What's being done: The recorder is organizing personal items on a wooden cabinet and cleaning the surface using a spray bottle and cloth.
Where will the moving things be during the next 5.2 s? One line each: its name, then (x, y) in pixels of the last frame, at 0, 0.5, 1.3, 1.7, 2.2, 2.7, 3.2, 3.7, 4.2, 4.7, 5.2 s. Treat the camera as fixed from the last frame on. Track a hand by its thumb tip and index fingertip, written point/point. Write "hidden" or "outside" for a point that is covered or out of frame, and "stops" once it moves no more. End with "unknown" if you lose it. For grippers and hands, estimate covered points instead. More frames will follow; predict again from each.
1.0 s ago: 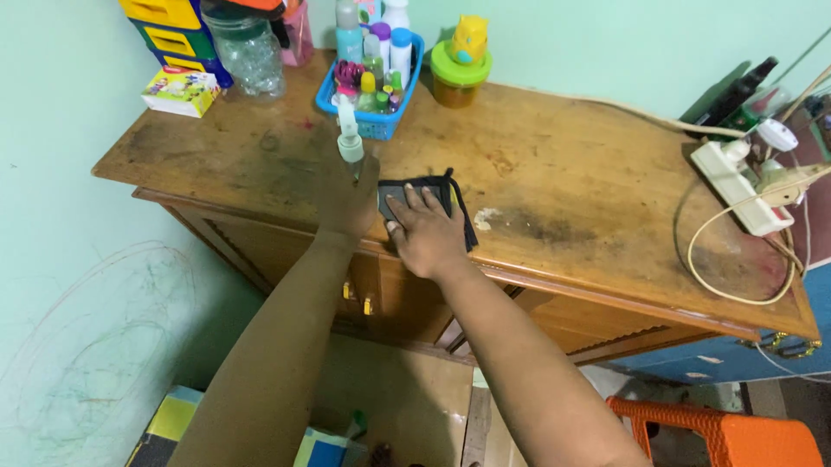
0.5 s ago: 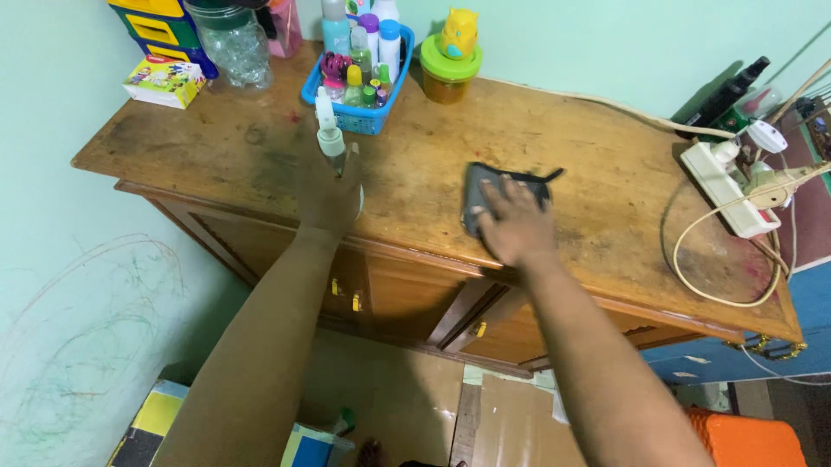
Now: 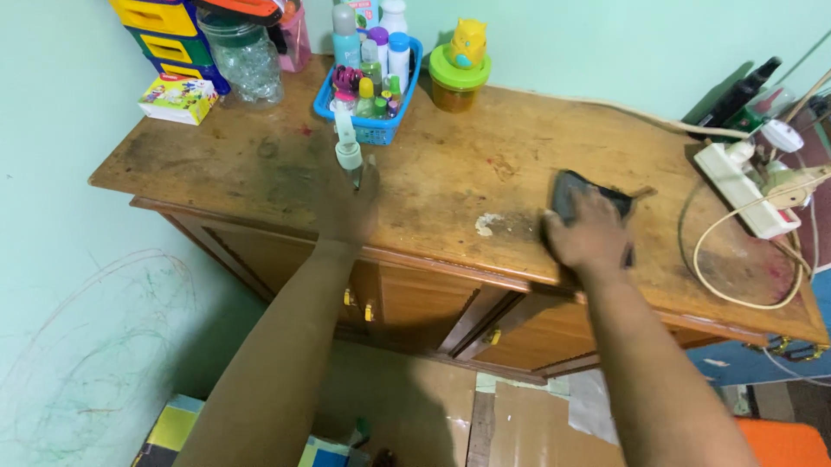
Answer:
clear spray bottle with white trigger: (352, 166) (418, 161) (448, 156) (449, 156) (453, 157) (447, 154) (456, 151) (606, 203) (630, 210) (628, 204) (614, 203)
dark gray cleaning cloth: (588, 211) (471, 202) (499, 176) (590, 140) (644, 166) (589, 190) (620, 234) (644, 251) (672, 270) (721, 242) (695, 214)
left hand: (372, 161)/(339, 136) (436, 151)/(411, 116) (465, 146)/(442, 116) (464, 145)/(442, 111) (469, 147)/(447, 111) (464, 143)/(442, 111) (478, 143)/(460, 113) (628, 198)/(616, 160) (651, 200)/(643, 167) (644, 200)/(637, 161) (636, 197)/(619, 164)
right hand: (548, 212)/(576, 186) (453, 235)/(446, 203) (478, 193)/(470, 169) (568, 143)/(574, 126) (619, 167)/(628, 150) (566, 204)/(562, 182) (606, 254)/(598, 228) (617, 267)/(613, 243) (683, 280)/(668, 265) (701, 261)/(703, 236) (686, 238)/(679, 209)

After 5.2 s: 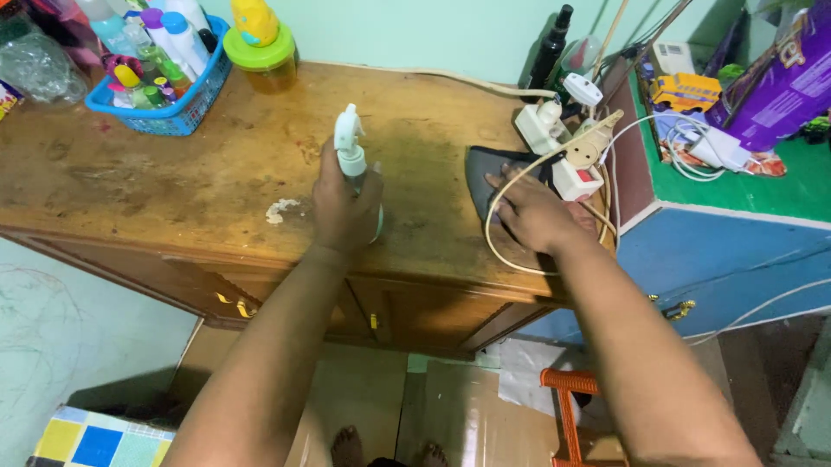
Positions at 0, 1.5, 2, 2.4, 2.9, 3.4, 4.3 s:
clear spray bottle with white trigger: (356, 176) (358, 181) (355, 194) (350, 193) (302, 189) (160, 181) (178, 182)
dark gray cleaning cloth: (506, 179) (543, 217) (439, 249) (425, 239) (367, 221) (218, 209) (203, 298)
left hand: (377, 167)/(352, 133) (375, 173)/(351, 134) (375, 185)/(347, 143) (367, 184)/(340, 139) (321, 187)/(314, 169) (186, 181)/(180, 171) (263, 225)/(238, 185)
right hand: (499, 206)/(493, 176) (529, 233)/(511, 210) (449, 258)/(429, 225) (425, 241)/(430, 209) (373, 223)/(384, 199) (250, 235)/(258, 197) (347, 217)/(373, 176)

